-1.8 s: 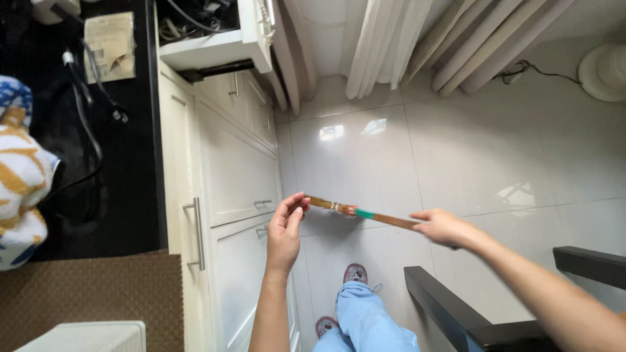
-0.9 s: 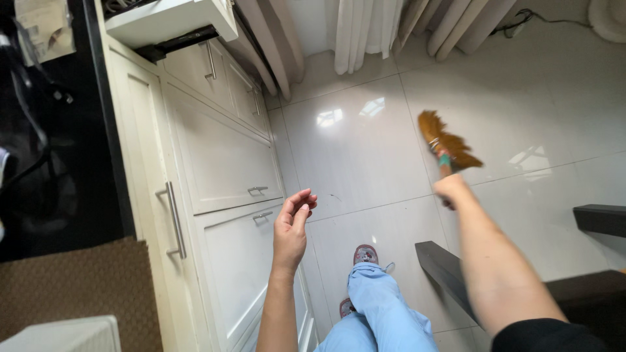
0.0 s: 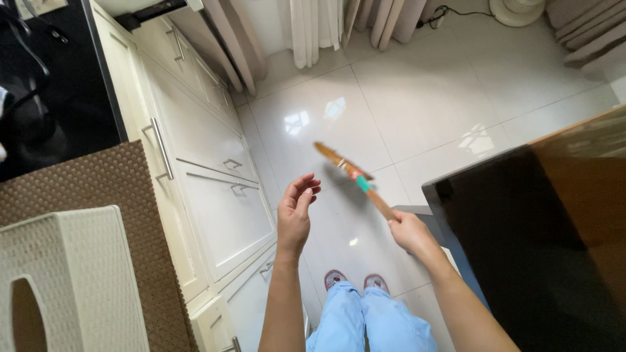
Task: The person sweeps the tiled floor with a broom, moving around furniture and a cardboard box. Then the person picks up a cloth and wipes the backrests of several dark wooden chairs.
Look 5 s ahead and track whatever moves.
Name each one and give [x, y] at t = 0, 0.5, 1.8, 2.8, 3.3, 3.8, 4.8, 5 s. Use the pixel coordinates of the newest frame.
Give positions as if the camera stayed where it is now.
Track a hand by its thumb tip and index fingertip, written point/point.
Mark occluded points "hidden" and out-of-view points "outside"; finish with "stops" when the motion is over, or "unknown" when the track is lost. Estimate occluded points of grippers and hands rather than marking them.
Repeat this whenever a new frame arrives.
straw broom with wooden handle and green band: [362, 183] [397, 194] [323, 163] [331, 278] [363, 279] [366, 258] outside [408, 336]
left hand: [308, 190]/[312, 175] [303, 208]/[306, 193] [258, 277]/[258, 262] [288, 311]/[288, 294] outside/[324, 348] outside outside outside
right hand: [391, 222]/[389, 218] [388, 217]/[392, 222] [323, 188]/[330, 189] [366, 321]/[357, 300] [393, 278]/[397, 272] [389, 290]/[393, 281] outside outside/[445, 343]

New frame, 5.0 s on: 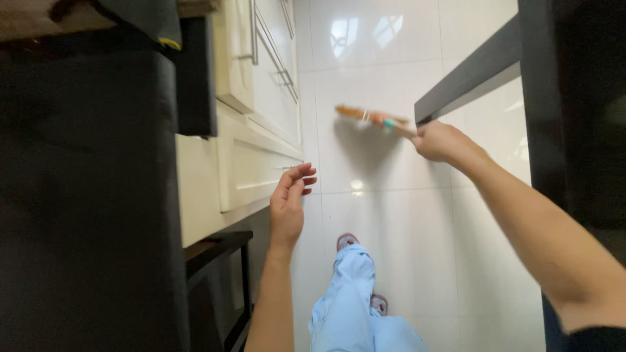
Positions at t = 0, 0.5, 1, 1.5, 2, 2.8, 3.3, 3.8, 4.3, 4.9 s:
straw broom with wooden handle and green band: [388, 123] [381, 154] [350, 244] [398, 181] [423, 151] [377, 206] [389, 160] [353, 225] [417, 195] [445, 184]
left hand: [298, 183]/[309, 168] [307, 197]/[317, 186] [300, 255]/[311, 243] [290, 249]/[299, 237] [298, 207]/[309, 196] [297, 213]/[309, 203] [294, 221]/[305, 211] [304, 220]/[315, 210] [317, 219]/[328, 212] [317, 223]/[326, 216]
right hand: [417, 145]/[418, 143] [382, 206]/[386, 196] [364, 289]/[364, 278] [390, 228]/[396, 219] [418, 199]/[420, 186] [388, 256]/[387, 248] [386, 200]/[384, 197] [367, 271]/[361, 259] [415, 245]/[415, 236] [425, 218]/[431, 214]

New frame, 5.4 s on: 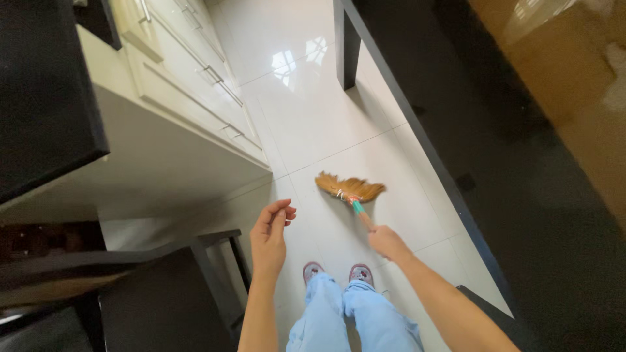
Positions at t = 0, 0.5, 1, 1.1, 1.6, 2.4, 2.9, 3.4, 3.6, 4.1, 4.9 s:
straw broom with wooden handle and green band: [357, 207] [380, 156] [356, 210] [356, 222] [315, 233] [292, 242] [388, 260] [337, 251] [353, 247] [417, 244] [486, 148]
left hand: [281, 213]/[289, 203] [263, 232]/[270, 221] [264, 237]/[272, 227] [261, 242]/[269, 232] [236, 297]/[245, 284] [238, 321]/[247, 309] [281, 284]/[292, 273] [313, 272]/[321, 260] [324, 272]/[332, 260] [352, 259]/[359, 248] [348, 226]/[353, 217]
right hand: [373, 235]/[369, 235] [394, 184]/[400, 192] [377, 248]/[377, 241] [381, 254]/[383, 249] [356, 265]/[357, 267] [324, 252]/[325, 256] [422, 288]/[424, 292] [367, 282]/[365, 279] [377, 273]/[379, 279] [464, 297]/[457, 287] [478, 185]/[485, 178]

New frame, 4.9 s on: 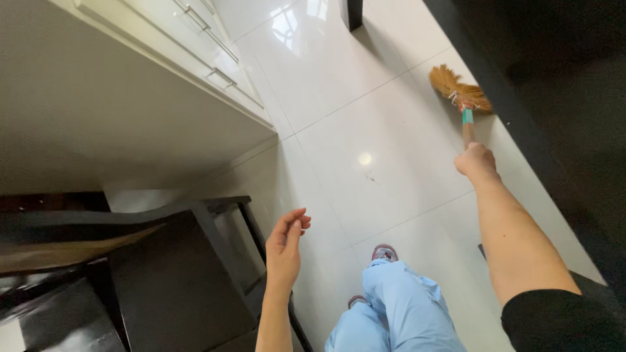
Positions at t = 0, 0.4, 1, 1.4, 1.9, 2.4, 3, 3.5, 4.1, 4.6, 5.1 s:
straw broom with wooden handle and green band: [467, 116] [419, 160] [416, 205] [491, 192] [422, 211] [405, 200] [406, 163] [363, 198] [385, 241] [378, 170] [344, 212]
left hand: [297, 222]/[304, 211] [305, 224]/[313, 215] [314, 227]/[323, 218] [326, 229]/[335, 220] [314, 236]/[324, 227] [308, 256]/[315, 245] [289, 310]/[294, 296] [288, 322]/[294, 308] [291, 334]/[296, 320] [298, 326]/[302, 312] [296, 319]/[302, 306]
right hand: [459, 158]/[468, 150] [434, 206]/[434, 198] [458, 258]/[451, 239] [488, 233]/[499, 231] [415, 255]/[420, 253] [445, 245]/[446, 242] [409, 195]/[415, 192] [401, 240]/[392, 221] [453, 264]/[439, 244] [399, 201]/[408, 189] [384, 230]/[381, 226]

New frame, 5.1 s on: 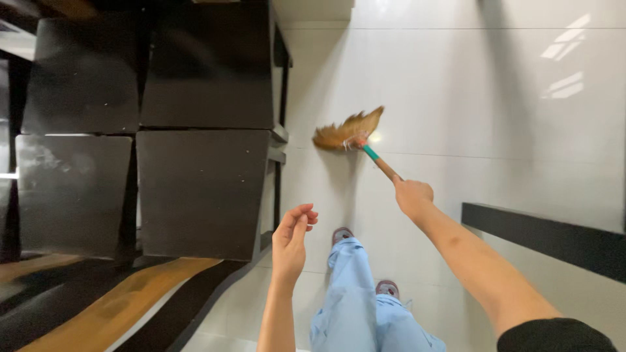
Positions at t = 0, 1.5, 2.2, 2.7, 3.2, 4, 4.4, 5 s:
straw broom with wooden handle and green band: [370, 153] [398, 211] [412, 159] [382, 151] [390, 205] [363, 241] [308, 251] [405, 225]
left hand: [303, 216]/[312, 208] [322, 235]/[330, 226] [298, 257]/[302, 243] [295, 267]/[297, 255] [310, 277]/[315, 260] [305, 279]/[310, 263] [300, 284]/[305, 267] [316, 295]/[321, 277]
right hand: [401, 185]/[398, 182] [415, 266]/[413, 243] [444, 206]/[448, 184] [406, 199]/[401, 184] [447, 233]/[431, 220] [423, 301]/[419, 276] [334, 285]/[334, 269] [451, 252]/[455, 258]

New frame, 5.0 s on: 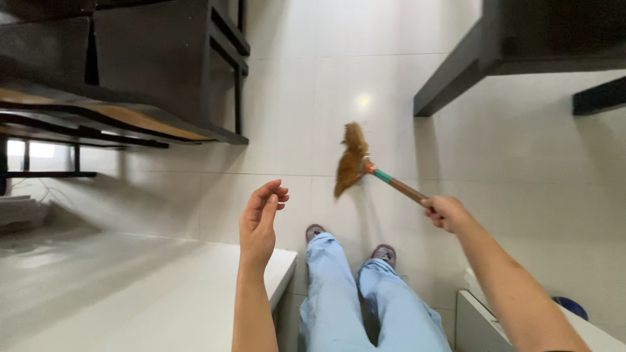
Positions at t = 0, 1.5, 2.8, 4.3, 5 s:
straw broom with wooden handle and green band: [381, 176] [449, 228] [299, 155] [352, 186] [447, 200]
left hand: [273, 198]/[279, 184] [308, 247]/[318, 231] [269, 150]/[277, 141] [352, 145]/[361, 135] [380, 163]/[390, 155]
right hand: [423, 201]/[427, 206] [488, 267]/[484, 253] [313, 182]/[315, 183] [364, 221]/[366, 206] [461, 235]/[459, 238]

